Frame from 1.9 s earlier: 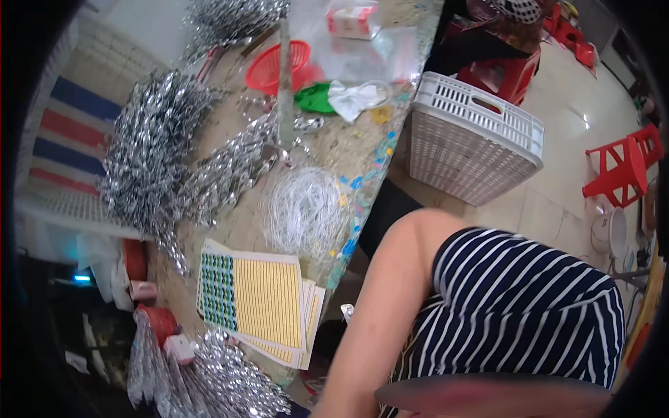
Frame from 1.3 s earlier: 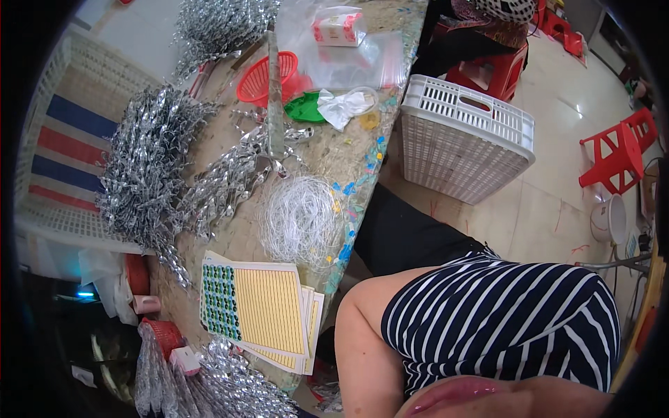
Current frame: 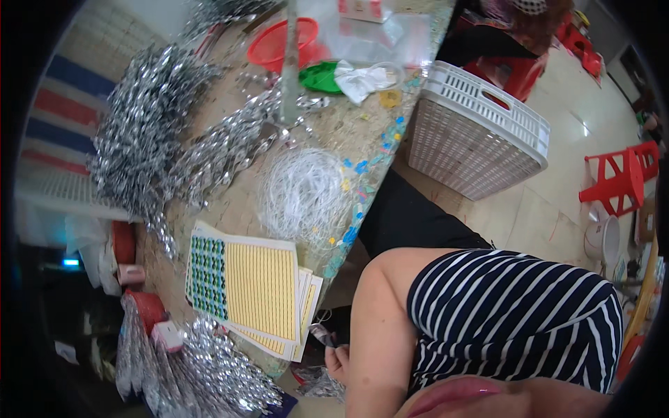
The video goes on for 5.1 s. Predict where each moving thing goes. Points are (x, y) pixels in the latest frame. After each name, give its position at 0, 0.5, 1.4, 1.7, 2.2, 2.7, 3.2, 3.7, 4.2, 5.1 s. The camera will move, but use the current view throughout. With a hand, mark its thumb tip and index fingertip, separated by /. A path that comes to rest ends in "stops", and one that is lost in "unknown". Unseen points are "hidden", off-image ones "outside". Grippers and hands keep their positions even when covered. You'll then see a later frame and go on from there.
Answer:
silver spiral rod: (326, 338) (231, 370) hidden hidden hidden hidden hidden hidden hidden hidden
silver spiral rod: hidden hidden hidden hidden (197, 247) (275, 321) (350, 291) (352, 301) (351, 306) (349, 308)
left hand: (333, 346)/(325, 334) (247, 380)/(230, 377) (247, 365)/(232, 363) (302, 351)/(295, 346) (289, 345)/(269, 340) (272, 362)/(248, 372) (356, 308)/(350, 293) (358, 314)/(358, 306) (355, 316)/(359, 312) (354, 319)/(358, 315)

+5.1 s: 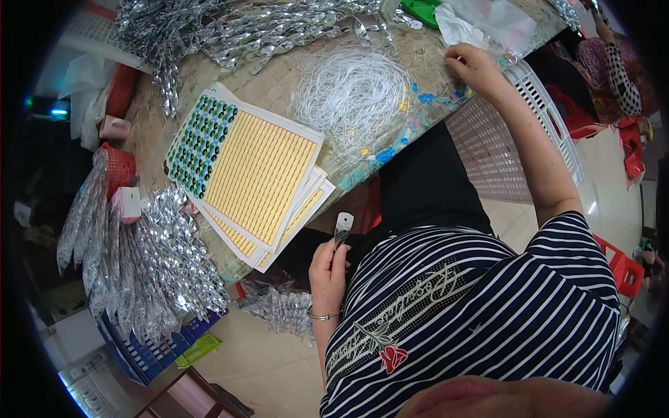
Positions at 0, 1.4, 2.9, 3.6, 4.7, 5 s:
silver spiral rod: (341, 234) (343, 235) (339, 233) (306, 225) stops
thin white string: hidden hidden (424, 55) (311, 214) stops
left hand: (342, 248)/(346, 245) (345, 249)/(348, 243) (340, 248)/(345, 243) (315, 237)/(299, 211) stops
right hand: (449, 59)/(450, 55) (419, 29)/(420, 32) (421, 33)/(421, 37) (322, 208)/(318, 202) (324, 205)/(321, 198) (323, 204)/(320, 196)

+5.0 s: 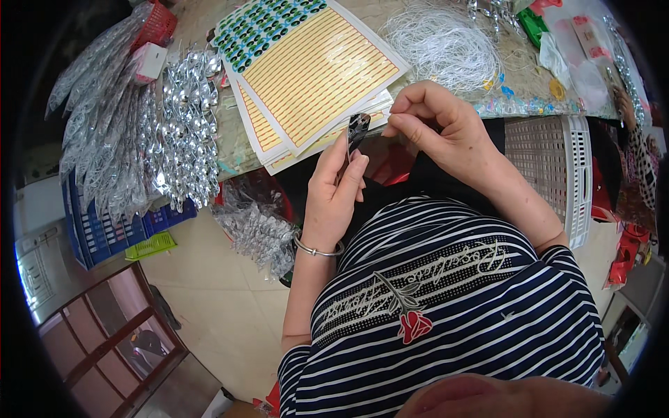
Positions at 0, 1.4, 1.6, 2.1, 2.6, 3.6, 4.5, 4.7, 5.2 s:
silver spiral rod: (354, 140) (368, 166) (369, 171) (306, 228) (275, 230) hidden (298, 207) stops
thin white string: (380, 129) (374, 140) (386, 151) (383, 159) (382, 159) (388, 142) (375, 151) stops
left hand: (362, 160)/(350, 127) (376, 179)/(375, 139) (374, 188)/(376, 150) (379, 164)/(384, 155) (335, 186)/(338, 180) (373, 167)/(377, 164) (370, 170)/(375, 167) stops
right hand: (398, 121)/(397, 113) (387, 139)/(385, 125) (383, 139)/(380, 144) (377, 142)/(373, 147) (437, 130)/(436, 130) (402, 113)/(398, 117) (387, 145)/(384, 146) (384, 150)/(380, 148) (381, 136)/(377, 138)

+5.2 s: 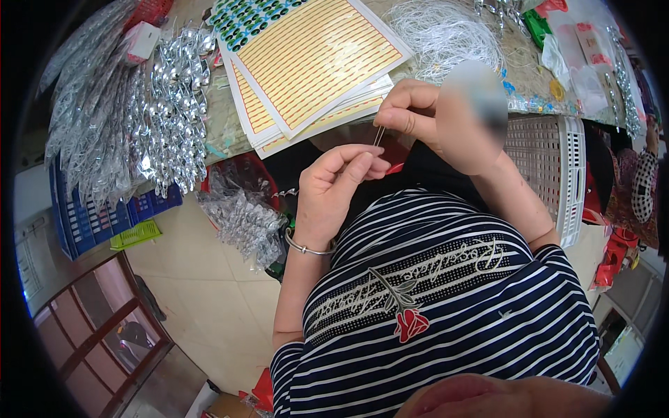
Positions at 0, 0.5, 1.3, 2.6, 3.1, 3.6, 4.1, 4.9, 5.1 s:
thin white string: (378, 136) (372, 132) (375, 139) (373, 135) (374, 140) (371, 139) (361, 133) stops
left hand: (366, 157)/(375, 149) (370, 142)/(374, 135) (369, 147)/(377, 146) (368, 147)/(374, 139) (366, 145)/(374, 141) (369, 150)/(372, 148) (362, 148)/(364, 144) stops
right hand: (384, 119)/(378, 122) (383, 124)/(372, 123) (386, 140)/(376, 131) (392, 145)/(393, 142) (390, 149)/(387, 144) (373, 129)/(375, 136) (381, 117)/(373, 116) (378, 144)/(379, 134) (375, 144)/(380, 134)

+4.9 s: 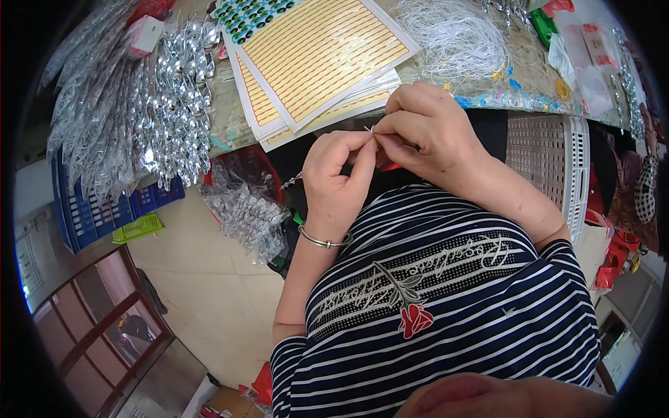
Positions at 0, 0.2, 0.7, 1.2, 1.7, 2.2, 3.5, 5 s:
silver spiral rod: (293, 181) (288, 182) (291, 183) (287, 183) (366, 180) (183, 126) hidden hidden
silver spiral rod: hidden hidden hidden hidden hidden hidden outside (304, 123)
thin white string: (371, 131) (369, 129) (377, 133) (384, 136) (412, 115) hidden hidden hidden
left hand: (368, 146)/(368, 138) (366, 142)/(369, 137) (370, 149)/(372, 144) (371, 154)/(373, 149) (367, 193)/(368, 176) (197, 151)/(190, 141) (295, 164)/(295, 149) (255, 93)/(239, 73)
right hand: (385, 138)/(386, 128) (382, 137)/(386, 127) (382, 139)/(379, 138) (400, 88)/(400, 98) (443, 42)/(442, 51) (418, 80)/(411, 81) outside (374, 162)/(357, 150)

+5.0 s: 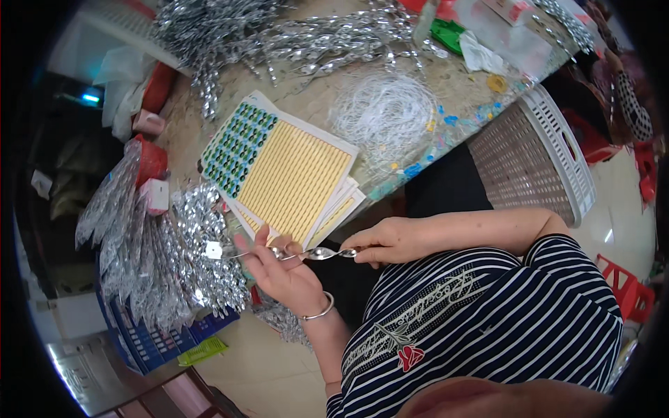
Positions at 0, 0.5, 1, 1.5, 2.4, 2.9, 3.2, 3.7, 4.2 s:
silver spiral rod: (298, 253) (300, 233) (342, 245) (333, 228) (334, 233) (339, 233) (344, 236) (344, 239) (359, 238)
thin white string: hidden hidden hidden (350, 216) (333, 218) (336, 220) (339, 218) (340, 222) (357, 229)
left hand: (256, 247)/(241, 232) (308, 249)/(320, 245) (346, 258)/(348, 242) (343, 245)/(328, 222) (349, 251)/(323, 224) (352, 251)/(330, 223) (357, 252)/(336, 223) (355, 254)/(338, 226) (365, 263)/(355, 235)
right hand: (359, 258)/(348, 252) (442, 81)/(436, 71) (437, 73)/(439, 69) (360, 210)/(364, 213) (349, 221)/(353, 223) (346, 222)/(350, 222) (347, 224)/(349, 224) (346, 224)/(347, 218) (348, 221)/(350, 225)

